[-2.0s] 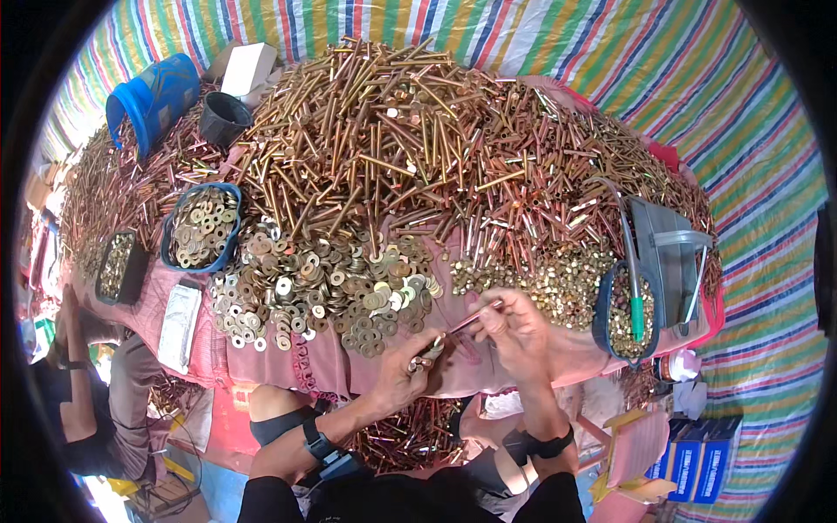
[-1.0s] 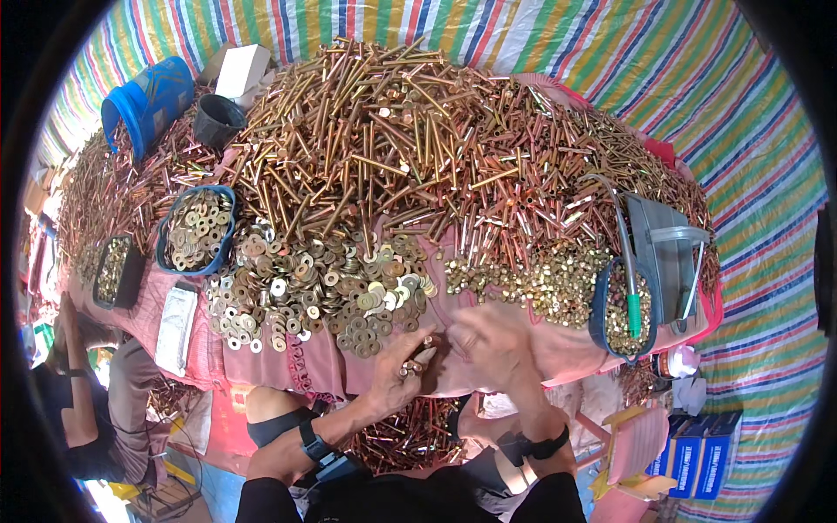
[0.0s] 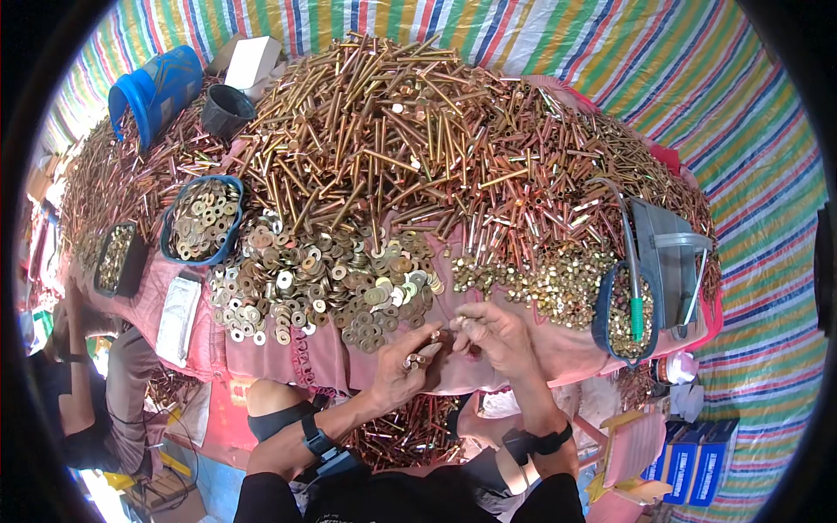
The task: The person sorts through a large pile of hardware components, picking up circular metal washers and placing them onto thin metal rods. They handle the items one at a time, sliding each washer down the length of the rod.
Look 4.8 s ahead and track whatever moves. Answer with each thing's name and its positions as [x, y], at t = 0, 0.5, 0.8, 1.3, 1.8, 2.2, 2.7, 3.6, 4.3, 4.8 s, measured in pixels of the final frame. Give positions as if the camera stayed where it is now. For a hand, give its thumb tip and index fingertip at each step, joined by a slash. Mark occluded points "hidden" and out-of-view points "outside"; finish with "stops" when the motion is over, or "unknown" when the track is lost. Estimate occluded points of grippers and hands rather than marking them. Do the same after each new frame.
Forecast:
bunch of brass-colored bolts: [418, 357] [418, 357] [415, 356] [416, 359] [416, 359] [408, 370] [409, 364] [422, 348] [416, 353] [414, 352]
copper-colored metal sleeve: [432, 340] [433, 344] [433, 343] [445, 360] [457, 377] [467, 390] hidden hidden hidden hidden
small brass nut: [456, 323] [440, 336] [441, 337] [443, 341] hidden hidden hidden hidden hidden hidden
round metal washer: hidden hidden hidden hidden hidden hidden [422, 326] [428, 341] [440, 332] [429, 343]
left hand: [431, 350]/[440, 324] [428, 353]/[437, 330] [428, 356]/[434, 332] [431, 360]/[439, 334] [433, 356]/[442, 338] [423, 354]/[436, 340] [434, 361]/[435, 345] [444, 343]/[441, 328] [422, 350]/[439, 331] [418, 350]/[431, 321]
right hand: [465, 326]/[455, 314] [439, 345]/[444, 326] [434, 349]/[444, 332] [436, 349]/[445, 338] [431, 355]/[446, 339] [447, 369]/[457, 369] [421, 327]/[430, 320] [434, 339]/[440, 342] [443, 328]/[448, 334] [494, 274]/[506, 269]

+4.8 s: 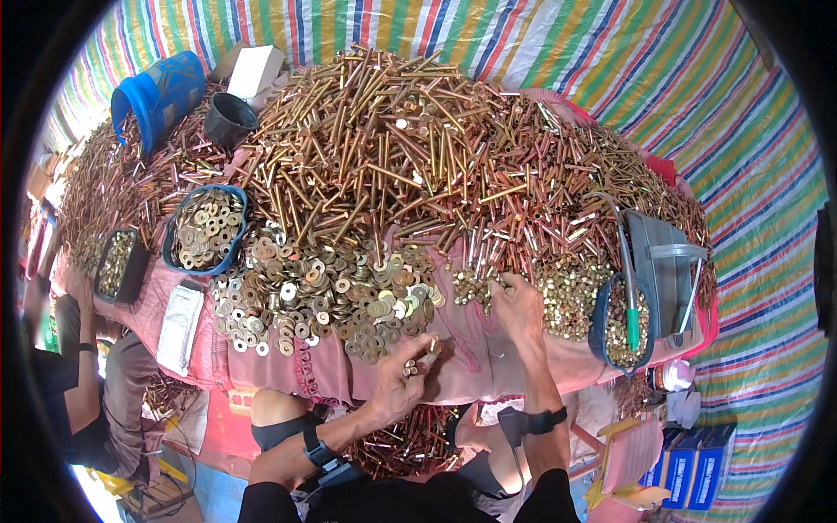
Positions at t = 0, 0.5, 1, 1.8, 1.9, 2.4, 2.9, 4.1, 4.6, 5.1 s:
bronze-colored metal sleeve: hidden hidden hidden [474, 288] [468, 299] [459, 331] [436, 353] [434, 350] [436, 352] [439, 355]
right hand: [493, 287]/[505, 282] [451, 283]/[460, 265] [475, 274]/[477, 268] [468, 296]/[468, 296] [462, 313]/[462, 296] [452, 343]/[471, 297] [443, 354]/[445, 331] [461, 337]/[452, 327] [447, 351]/[444, 339] [443, 354]/[444, 337]

